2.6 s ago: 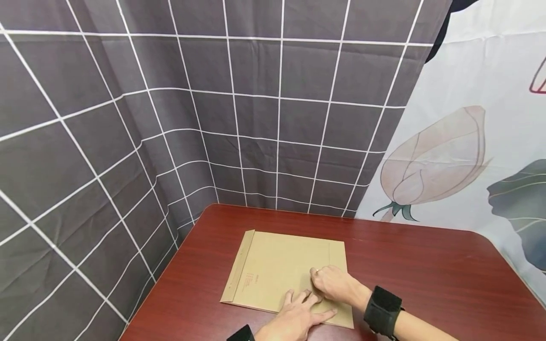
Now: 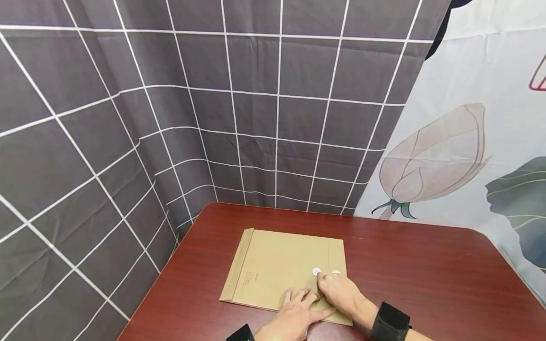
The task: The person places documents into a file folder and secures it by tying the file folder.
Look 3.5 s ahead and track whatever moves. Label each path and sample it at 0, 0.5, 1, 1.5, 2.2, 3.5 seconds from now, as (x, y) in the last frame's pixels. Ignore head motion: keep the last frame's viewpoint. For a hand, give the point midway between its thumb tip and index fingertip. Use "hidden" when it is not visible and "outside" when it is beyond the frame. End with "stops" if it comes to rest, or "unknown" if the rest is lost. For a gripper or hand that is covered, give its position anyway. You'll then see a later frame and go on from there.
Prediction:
thin white folder tie string: (320, 275) (318, 275) (307, 265) (313, 262) (322, 268) hidden
right hand: (326, 284) (323, 284) (315, 273) (316, 268) (328, 269) unknown

